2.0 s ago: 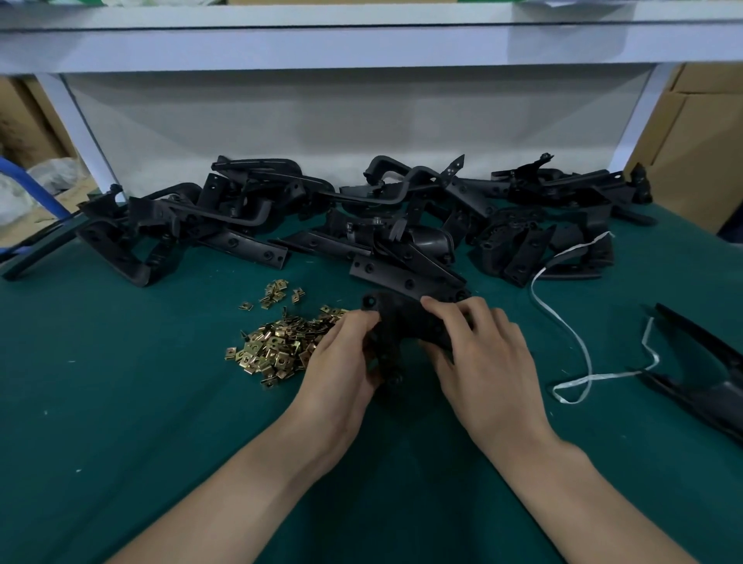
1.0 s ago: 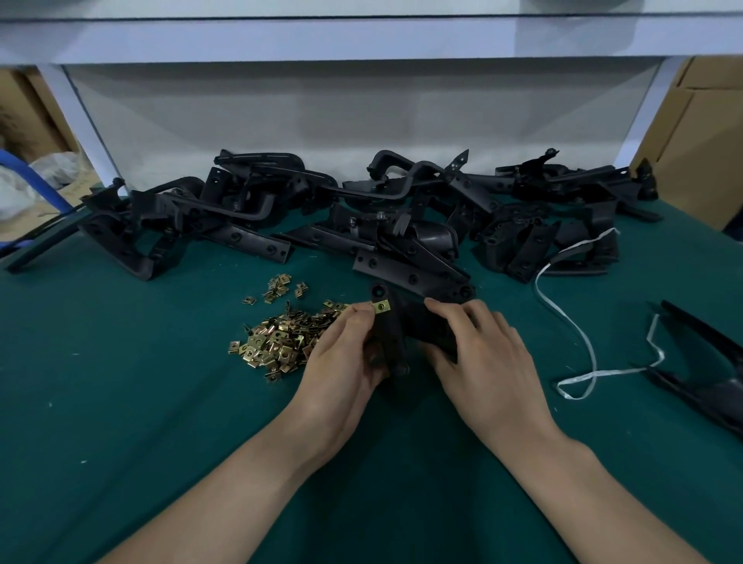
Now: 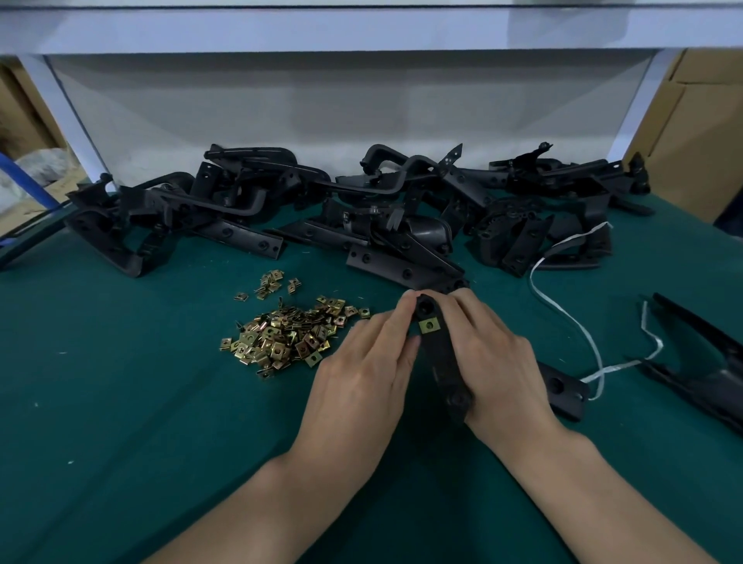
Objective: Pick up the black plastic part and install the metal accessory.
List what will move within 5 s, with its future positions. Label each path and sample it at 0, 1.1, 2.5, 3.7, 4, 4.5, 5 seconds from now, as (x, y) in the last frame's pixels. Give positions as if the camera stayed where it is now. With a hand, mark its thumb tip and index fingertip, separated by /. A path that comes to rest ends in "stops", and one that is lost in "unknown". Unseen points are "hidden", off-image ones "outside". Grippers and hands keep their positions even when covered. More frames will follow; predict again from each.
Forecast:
black plastic bracket: (441, 355) (433, 356) (444, 345) (448, 341) stops
brass clip nut: (430, 326) (420, 328) (437, 316) (440, 312) stops
left hand: (414, 338)/(410, 291) (401, 336)/(399, 290) (400, 324)/(407, 308) (378, 314)/(399, 315) (378, 320)/(399, 306) (392, 328)/(407, 313) (400, 336)/(409, 315)
right hand: (436, 375)/(420, 300) (434, 400)/(422, 310) (445, 375)/(431, 286) (452, 367)/(443, 298) (455, 363)/(445, 298) (451, 365)/(443, 299) (445, 358)/(443, 294)

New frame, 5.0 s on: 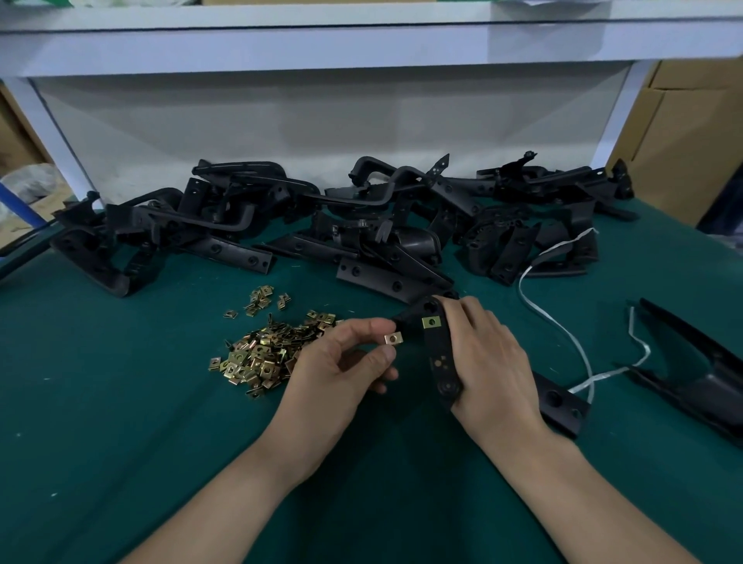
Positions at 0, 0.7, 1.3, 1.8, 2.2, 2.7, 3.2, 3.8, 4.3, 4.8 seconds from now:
black plastic bracket: (440, 351) (439, 351) (436, 351) (437, 350) (432, 353) (432, 353) (432, 354) (432, 359) (639, 425) outside
brass clip nut: (431, 322) (431, 322) (428, 324) (428, 324) (423, 328) (423, 327) (423, 327) (422, 330) (686, 398) hidden
brass clip nut: (394, 338) (423, 366) (429, 366) (432, 368) (433, 371) (433, 371) (433, 372) (433, 373) (596, 439) outside
left hand: (390, 352)/(397, 330) (421, 378)/(429, 360) (422, 379)/(424, 362) (413, 369)/(428, 369) (416, 369)/(431, 382) (412, 368)/(432, 386) (415, 367)/(431, 389) (384, 340)/(400, 321) outside/(675, 437) unknown
right hand: (436, 371)/(432, 307) (433, 373)/(433, 307) (431, 382)/(429, 305) (424, 381)/(427, 302) (419, 390)/(425, 308) (423, 392)/(425, 308) (427, 394)/(428, 312) (438, 388)/(429, 312) (598, 393)/(680, 311) unknown

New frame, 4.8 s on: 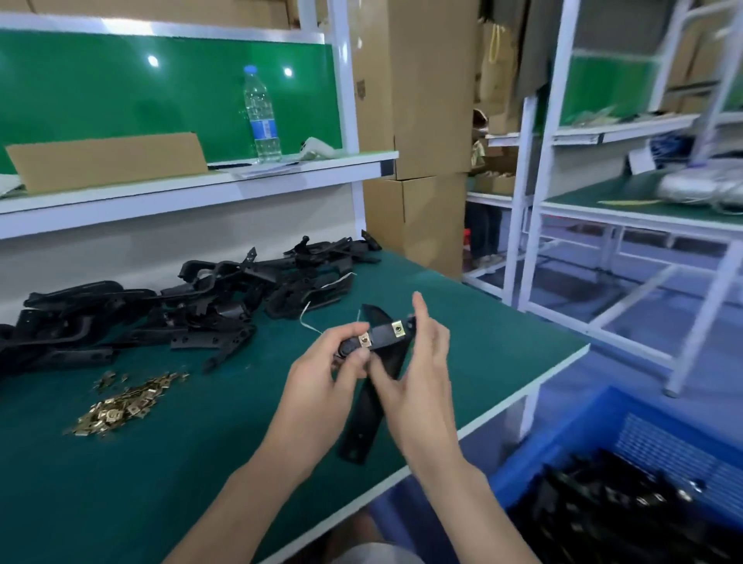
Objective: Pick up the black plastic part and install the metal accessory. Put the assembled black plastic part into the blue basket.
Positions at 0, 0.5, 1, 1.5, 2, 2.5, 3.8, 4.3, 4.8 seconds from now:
black plastic bracket: (381, 349) (393, 359) (343, 339) (312, 343) (290, 341) (324, 361) hidden hidden hidden
brass clip nut: (398, 329) (417, 340) (355, 350) (329, 360) (303, 370) hidden hidden hidden hidden
brass clip nut: (365, 341) (383, 340) (324, 338) (297, 356) (271, 374) hidden hidden hidden hidden
pile of brass clip nuts: (122, 406) (122, 406) (122, 406) (122, 406) (122, 406) (122, 406) hidden (136, 392) (117, 381)
left hand: (359, 353)/(372, 330) (385, 352)/(390, 335) (324, 346)/(328, 337) (288, 381)/(289, 370) (272, 387)/(259, 357) (306, 339)/(309, 342) (449, 340)/(458, 337) (157, 423)/(113, 402) (150, 393)/(134, 368)
right hand: (367, 353)/(413, 294) (404, 351)/(410, 329) (339, 359)/(346, 349) (312, 385)/(319, 373) (297, 383)/(327, 372) (330, 338)/(337, 332) (470, 371)/(472, 348) (199, 397)/(215, 378) (153, 374)/(141, 366)

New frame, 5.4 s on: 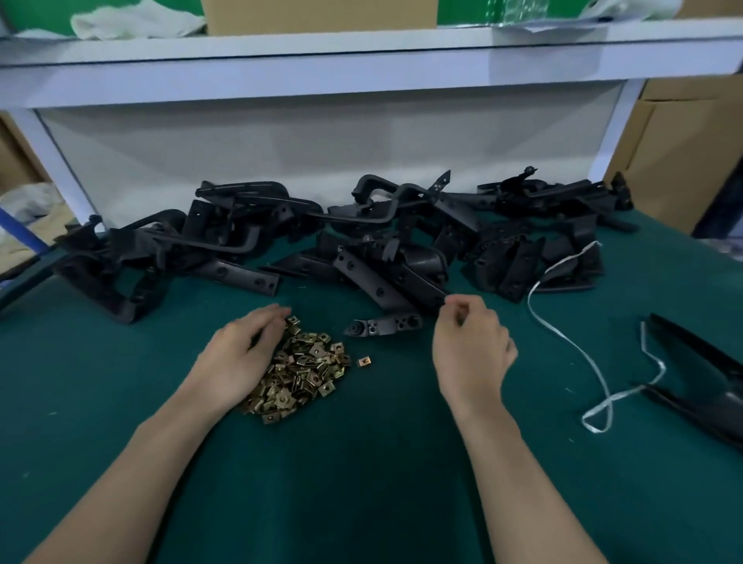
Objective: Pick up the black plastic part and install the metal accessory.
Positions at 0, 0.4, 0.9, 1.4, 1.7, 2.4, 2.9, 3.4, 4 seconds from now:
black plastic bracket: (381, 292) (369, 294) (373, 293) (437, 267) (445, 282) (468, 315) (492, 358) (446, 347) (433, 359)
pile of brass clip nuts: (297, 372) (294, 395) stops
left hand: (280, 319)/(293, 306) (292, 331)/(305, 309) (288, 343)/(306, 338) (285, 347)/(292, 346) (271, 306)/(281, 302) (278, 304)/(287, 300) (308, 363)/(303, 350) (318, 365)/(300, 376) (361, 377)/(388, 370)
right hand: (456, 307)/(447, 299) (363, 322)/(379, 292) (371, 304)/(380, 291) (488, 259)/(451, 254) (487, 268)/(457, 263) (492, 258)/(468, 250) (507, 312)/(493, 307) (443, 370)/(454, 344) (419, 388)/(444, 318)

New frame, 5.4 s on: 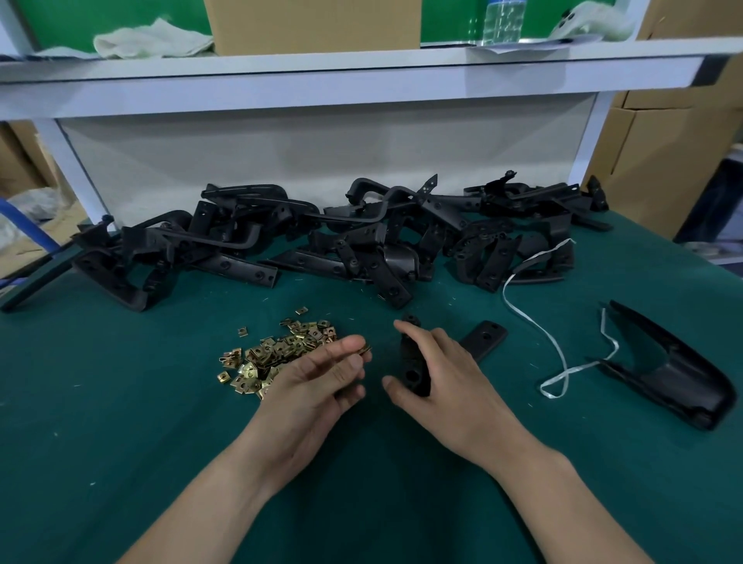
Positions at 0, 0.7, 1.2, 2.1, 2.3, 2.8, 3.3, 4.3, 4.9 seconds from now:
black plastic bracket: (416, 358) (414, 357) (407, 358) (398, 359) (402, 346) (398, 345) (405, 344) (460, 322) (423, 337)
brass clip nut: (363, 350) (385, 367) (389, 374) (390, 380) (389, 371) (387, 367) (397, 365) (451, 333) (416, 352)
left hand: (358, 365)/(368, 343) (375, 362)/(387, 376) (383, 368)/(389, 385) (382, 371)/(381, 395) (401, 376)/(398, 386) (406, 381)/(389, 384) (397, 372)/(388, 375) (410, 335)/(397, 329) (355, 336)/(369, 349)
right hand: (382, 379)/(395, 316) (381, 391)/(392, 302) (380, 395)/(397, 292) (366, 403)/(390, 299) (386, 387)/(402, 298) (405, 379)/(405, 296) (387, 372)/(407, 290) (419, 338)/(475, 281) (386, 368)/(426, 286)

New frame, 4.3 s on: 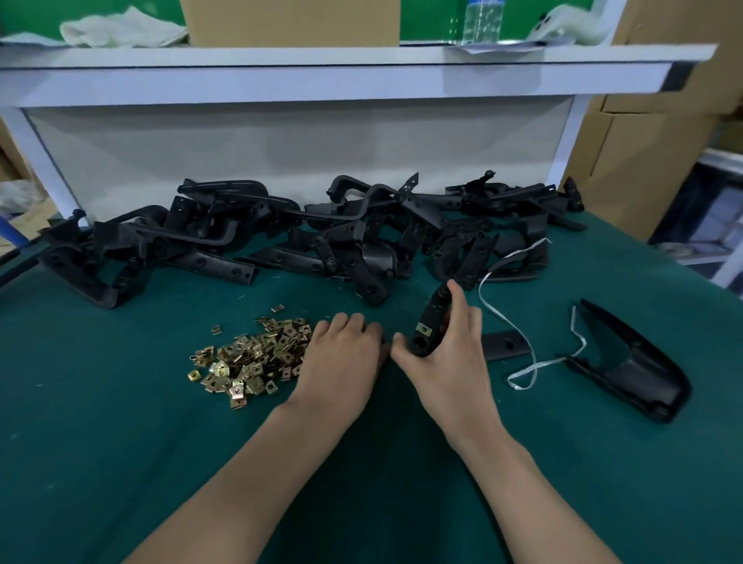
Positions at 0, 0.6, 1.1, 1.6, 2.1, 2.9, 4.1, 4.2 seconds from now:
black plastic bracket: (433, 320) (394, 335) (392, 334) (383, 342) (382, 342) (372, 351) (364, 362) (363, 362)
brass clip nut: (424, 330) (387, 350) (388, 346) (379, 355) (378, 358) (370, 367) (364, 379) (362, 380)
left hand: (384, 333)/(373, 327) (326, 333)/(340, 347) (332, 346)/(344, 331) (334, 348)/(347, 329) (326, 328)/(334, 351) (337, 348)/(345, 333) (338, 350)/(347, 341) (339, 351)/(347, 341)
right hand: (393, 336)/(448, 279) (357, 365)/(398, 284) (355, 363)/(396, 281) (347, 379)/(389, 285) (351, 376)/(382, 291) (347, 384)/(367, 298) (346, 395)/(353, 310) (345, 396)/(352, 311)

